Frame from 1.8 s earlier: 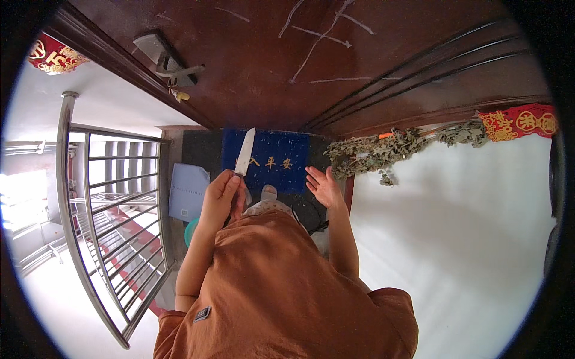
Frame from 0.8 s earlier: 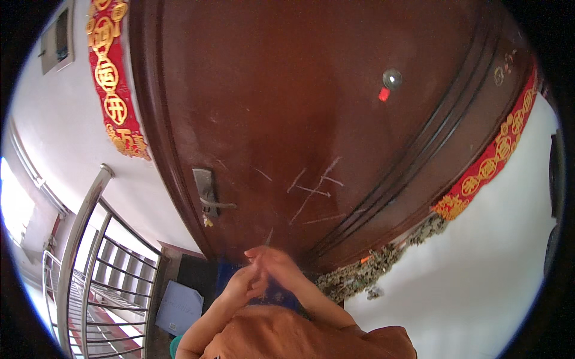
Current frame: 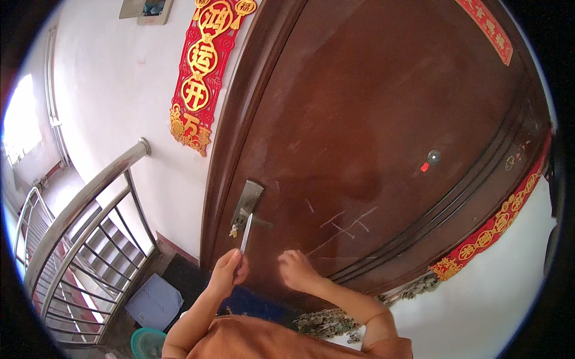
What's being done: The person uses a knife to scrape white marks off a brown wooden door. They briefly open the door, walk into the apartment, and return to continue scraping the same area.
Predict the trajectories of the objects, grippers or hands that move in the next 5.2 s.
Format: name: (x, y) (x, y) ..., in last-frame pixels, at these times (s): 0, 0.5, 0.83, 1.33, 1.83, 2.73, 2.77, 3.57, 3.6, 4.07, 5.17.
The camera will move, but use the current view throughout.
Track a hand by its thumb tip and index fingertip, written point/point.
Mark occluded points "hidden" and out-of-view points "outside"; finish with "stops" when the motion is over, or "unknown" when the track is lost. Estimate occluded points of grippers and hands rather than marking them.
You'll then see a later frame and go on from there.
small knife: (244, 242) (208, 230) (156, 262) (142, 290) (128, 352) (124, 294) (128, 285) (192, 276) (193, 273) (219, 247) (263, 190)
brown wooden door: (368, 180) (368, 180) (340, 210) (346, 211) (346, 214) (351, 237) (366, 238) (355, 349) (357, 353) (388, 294) (388, 294)
keys with small charm: (234, 231) (234, 231) (234, 231) (234, 231) (234, 223) (224, 300) (225, 303) hidden hidden hidden hidden
left hand: (236, 250)/(244, 264) (204, 240)/(213, 248) (155, 268)/(164, 273) (143, 296)/(151, 301) (130, 356)/(137, 357) (124, 299)/(131, 304) (127, 292)/(133, 297) (187, 279)/(187, 286) (188, 278)/(188, 284) (214, 252)/(213, 255) (268, 189)/(267, 188)
right hand: (285, 280)/(278, 262) (248, 222)/(260, 212) (250, 217)/(256, 217) (250, 217)/(257, 213) (250, 214)/(239, 213) (234, 290)/(225, 293) (233, 297)/(226, 300) outside outside outside (326, 257)/(325, 259)

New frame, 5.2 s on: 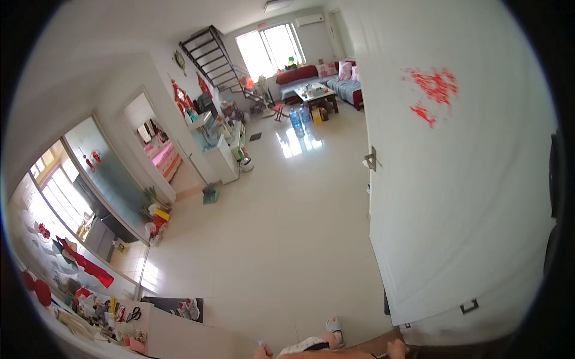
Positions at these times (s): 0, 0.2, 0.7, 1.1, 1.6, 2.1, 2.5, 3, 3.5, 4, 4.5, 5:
small knife: (262, 345) hidden hidden hidden (283, 134) (282, 140) (281, 145) (290, 168) (301, 196) (293, 190) (332, 287) outside
left hand: (267, 335)/(264, 339) (278, 282)/(279, 285) (278, 212)/(277, 214) (270, 222)/(270, 221) (283, 137)/(283, 139) (279, 144)/(279, 148) (282, 143)/(282, 147) (331, 170)/(332, 168) (299, 195)/(298, 193) (297, 195)/(294, 194) (326, 282)/(324, 279) outside
right hand: (390, 346)/(391, 346) (368, 284)/(371, 284) (348, 187)/(349, 189) (323, 152)/(323, 155) (327, 129)/(327, 131) (323, 112)/(324, 111) (289, 122)/(290, 121) (258, 154)/(259, 157) (230, 199)/(229, 200) (224, 247)/(223, 251) (233, 296)/(232, 299) outside

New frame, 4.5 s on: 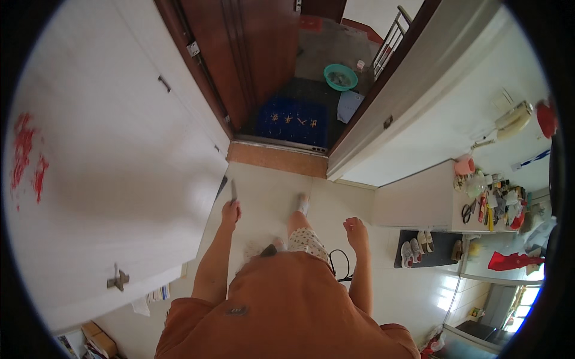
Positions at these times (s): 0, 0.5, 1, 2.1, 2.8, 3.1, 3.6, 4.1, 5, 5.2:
small knife: (234, 195) (260, 101) (285, 41) outside outside outside outside (327, 5) (281, 6) (271, 6)
brown wooden door: (247, 49) (247, 49) (247, 49) outside outside outside (293, 5) (286, 5) (277, 2) (277, 2)
left hand: (237, 204)/(238, 209) (257, 109)/(258, 112) (286, 44)/(285, 47) outside (301, 7)/(300, 4) (312, 2)/(311, 6) outside (325, 4)/(322, 5) (285, 5)/(281, 5) (280, 6)/(274, 10)
right hand: (344, 224)/(347, 221) (333, 102)/(335, 102) (331, 61)/(331, 62) outside outside outside (301, 6)/(298, 5) (311, 10)/(308, 9) (281, 2)/(287, 3) (272, 2)/(276, 3)

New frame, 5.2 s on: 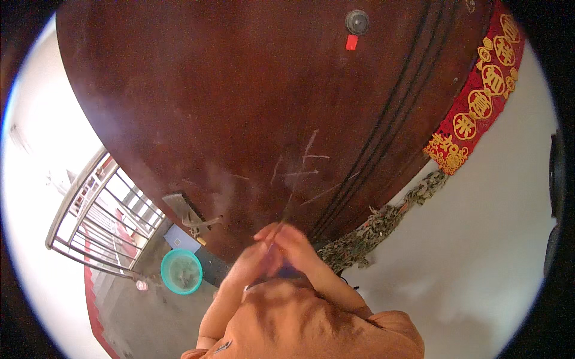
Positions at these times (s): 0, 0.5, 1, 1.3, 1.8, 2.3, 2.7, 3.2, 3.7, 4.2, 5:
small knife: (280, 225) (329, 145) (330, 131) (327, 129) (325, 133) (327, 132) (323, 135) (324, 134) (319, 145) (330, 169) (316, 170)
left hand: (256, 241)/(267, 250) (185, 216)/(191, 215) (185, 220)/(193, 225) (187, 219)/(192, 221) stops
right hand: (276, 233)/(266, 235) (338, 154)/(341, 148) (345, 141)/(334, 130) (348, 141)/(333, 130) (348, 141)/(333, 131) (347, 140)/(332, 131) (346, 140)/(330, 132) (345, 141)/(329, 133) (343, 146)/(326, 141) (333, 177)/(335, 165) (313, 179)/(324, 165)

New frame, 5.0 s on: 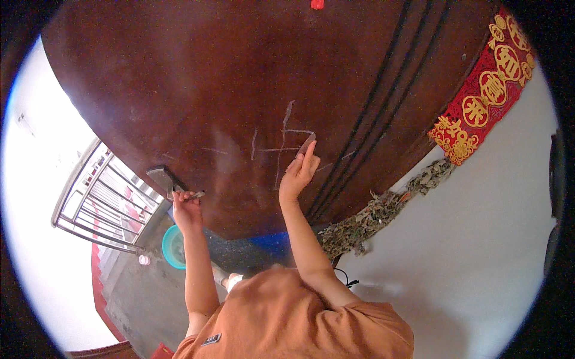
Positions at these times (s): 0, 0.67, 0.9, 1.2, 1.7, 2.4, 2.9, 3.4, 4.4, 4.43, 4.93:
small knife: (305, 146) (301, 147) (303, 147) (306, 148) (298, 143) (286, 145) (285, 145) (306, 162) stops
right hand: (301, 156)/(313, 142) (296, 156)/(311, 143) (299, 155)/(314, 142) (299, 155)/(315, 143) (293, 154)/(306, 141) (288, 156)/(297, 141) (287, 156)/(290, 140) (301, 169)/(314, 158) stops

